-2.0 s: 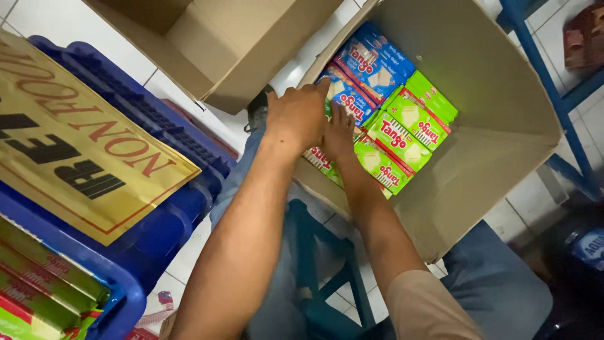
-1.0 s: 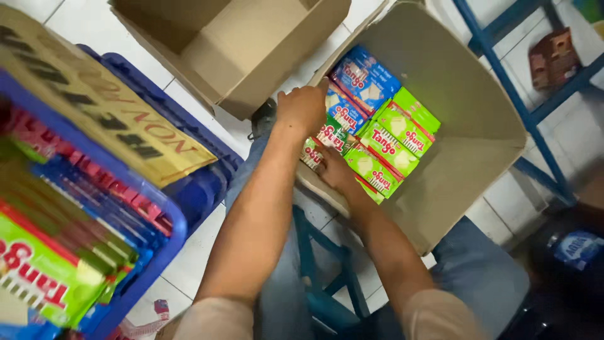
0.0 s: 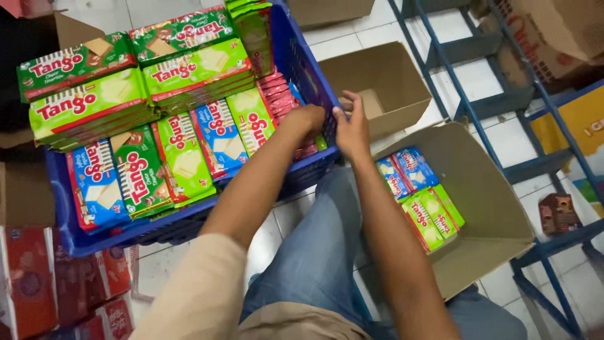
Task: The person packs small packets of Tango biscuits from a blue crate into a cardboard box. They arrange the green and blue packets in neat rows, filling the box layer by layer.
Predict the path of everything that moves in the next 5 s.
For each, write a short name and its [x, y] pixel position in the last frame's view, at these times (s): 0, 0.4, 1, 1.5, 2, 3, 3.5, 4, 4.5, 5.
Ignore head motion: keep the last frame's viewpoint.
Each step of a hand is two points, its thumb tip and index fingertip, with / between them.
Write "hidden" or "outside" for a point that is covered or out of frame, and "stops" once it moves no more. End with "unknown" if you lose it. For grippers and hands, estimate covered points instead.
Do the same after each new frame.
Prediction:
green Tango packet: [321, 143] [321, 143] [321, 143] [323, 130] [328, 96] [296, 122] [353, 58] [475, 136] [430, 206] [405, 177]
left hand: [316, 136]/[314, 126] [320, 140]/[309, 129] [316, 134]/[309, 127] [296, 126]/[305, 123] [320, 57]/[320, 60] [293, 110]/[287, 111] [315, 51]/[308, 42] [456, 144]/[453, 142] [426, 147]/[408, 135] [406, 157]/[401, 148]
right hand: [337, 109]/[344, 92] [340, 114]/[351, 98] [339, 113]/[352, 97] [339, 110]/[351, 94] [325, 133]/[341, 99] [329, 141]/[321, 135] [354, 150]/[392, 131] [469, 157]/[479, 150] [432, 216]/[442, 211] [403, 188]/[408, 182]

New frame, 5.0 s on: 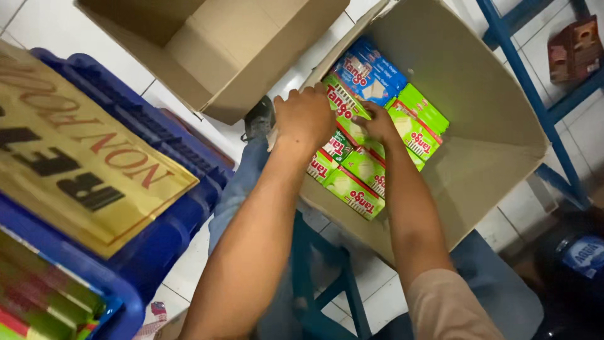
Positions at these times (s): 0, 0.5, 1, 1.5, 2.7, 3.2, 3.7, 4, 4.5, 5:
cardboard box of biscuit packets: [415, 132] [415, 132] [416, 131] [417, 133] [417, 145] stops
green Tango packet: [346, 107] [338, 99] [334, 93] [333, 94] [339, 96] stops
blue Tango packet: [51, 115] [51, 115] [51, 115] [51, 115] [51, 115] [51, 115] [80, 76] [93, 59] [85, 68] [80, 74]
left hand: [329, 109]/[318, 89] [314, 101]/[315, 86] [313, 98]/[314, 86] [313, 98]/[315, 91] [293, 317]/[297, 293] outside outside outside outside outside
right hand: [350, 120]/[354, 104] [345, 113]/[349, 91] [328, 123]/[329, 91] [331, 118]/[326, 98] [324, 175]/[318, 166] outside [74, 86]/[74, 91] [109, 76]/[117, 79] [120, 125]/[128, 80] [109, 106]/[121, 84]

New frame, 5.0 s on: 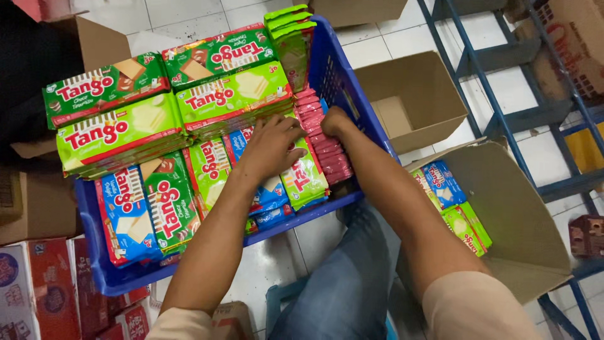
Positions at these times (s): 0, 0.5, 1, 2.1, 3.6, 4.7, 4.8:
cardboard box of biscuit packets: [486, 222] [486, 222] [486, 222] [486, 222] [495, 210] [493, 234] [493, 231]
blue Tango packet: [325, 107] [324, 89] [356, 99] [516, 185] [443, 184] stops
left hand: [303, 154]/[304, 138] [303, 153]/[305, 137] [308, 150]/[313, 130] [542, 208]/[533, 197] [453, 163]/[446, 161] [432, 217]/[432, 208] [434, 216]/[432, 212]
right hand: [325, 125]/[332, 120] [329, 107]/[336, 104] [387, 109]/[390, 99] [510, 215]/[557, 196] [439, 218]/[449, 212] [373, 318]/[374, 299] [382, 319]/[373, 297]

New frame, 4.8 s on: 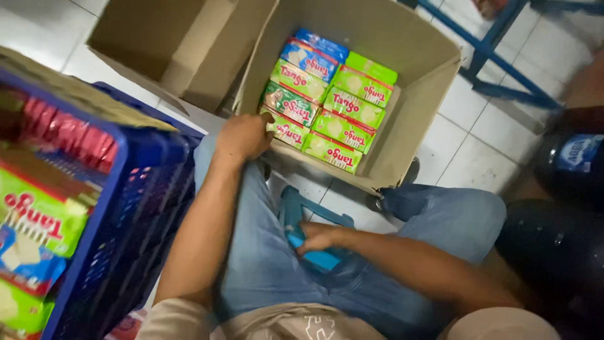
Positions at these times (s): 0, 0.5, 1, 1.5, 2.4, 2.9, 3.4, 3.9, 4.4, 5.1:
cardboard box of biscuit packets: [347, 94] [354, 87] [351, 102] [349, 94] [333, 79] [334, 75] [334, 75] [333, 73] [330, 71] [329, 68]
teal plastic stool: [316, 234] [316, 218] [311, 226] stops
left hand: [271, 132]/[273, 125] [268, 116]/[266, 120] [271, 116]/[263, 116] [267, 122]/[267, 122] [255, 115]/[267, 114] [255, 112]/[269, 112] [257, 116]/[268, 113] stops
right hand: [299, 257]/[290, 237] [285, 228]/[284, 228] [296, 227]/[294, 218] [321, 165]/[311, 158] [312, 155]/[307, 128] [308, 151]/[307, 123] [310, 132]/[318, 104] [302, 126]/[316, 102] [310, 112]/[318, 89] [307, 100]/[322, 79]

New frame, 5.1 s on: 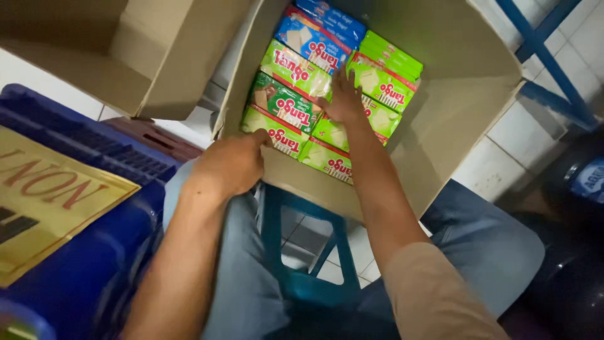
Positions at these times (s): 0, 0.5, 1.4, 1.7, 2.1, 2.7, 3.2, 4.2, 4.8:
cardboard box of biscuit packets: [363, 104] [364, 86] [325, 303] stops
stack of green Tango packets: hidden hidden outside outside outside outside [559, 125] [395, 31] [371, 66]
left hand: [250, 163]/[269, 146] [253, 152]/[257, 142] outside outside outside outside [426, 109]/[535, 97] [264, 171]/[277, 112] [225, 216]/[227, 159]
right hand: [315, 98]/[335, 68] [320, 159]/[320, 150] outside outside outside unknown

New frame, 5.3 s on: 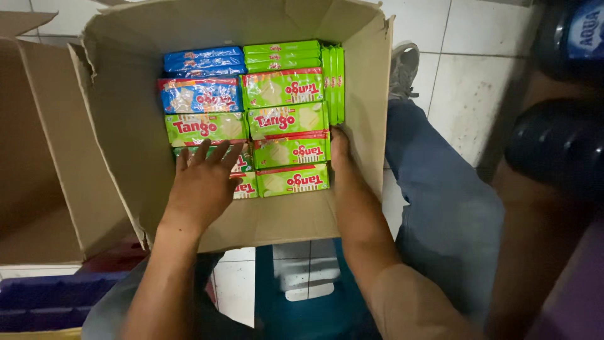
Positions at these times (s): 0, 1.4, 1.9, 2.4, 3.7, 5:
stack of green Tango packets: [66, 271] [66, 271] [63, 265] outside [372, 129] [394, 166]
left hand: [236, 180]/[241, 148] [66, 300]/[37, 280] [47, 295]/[19, 283] [34, 310]/outside [264, 140]/[252, 111] [294, 165]/[280, 154]
right hand: [323, 133]/[313, 135] [29, 260]/[2, 252] [61, 276]/[87, 250] [27, 275]/[16, 215] [379, 133]/[392, 125] [387, 167]/[403, 155]

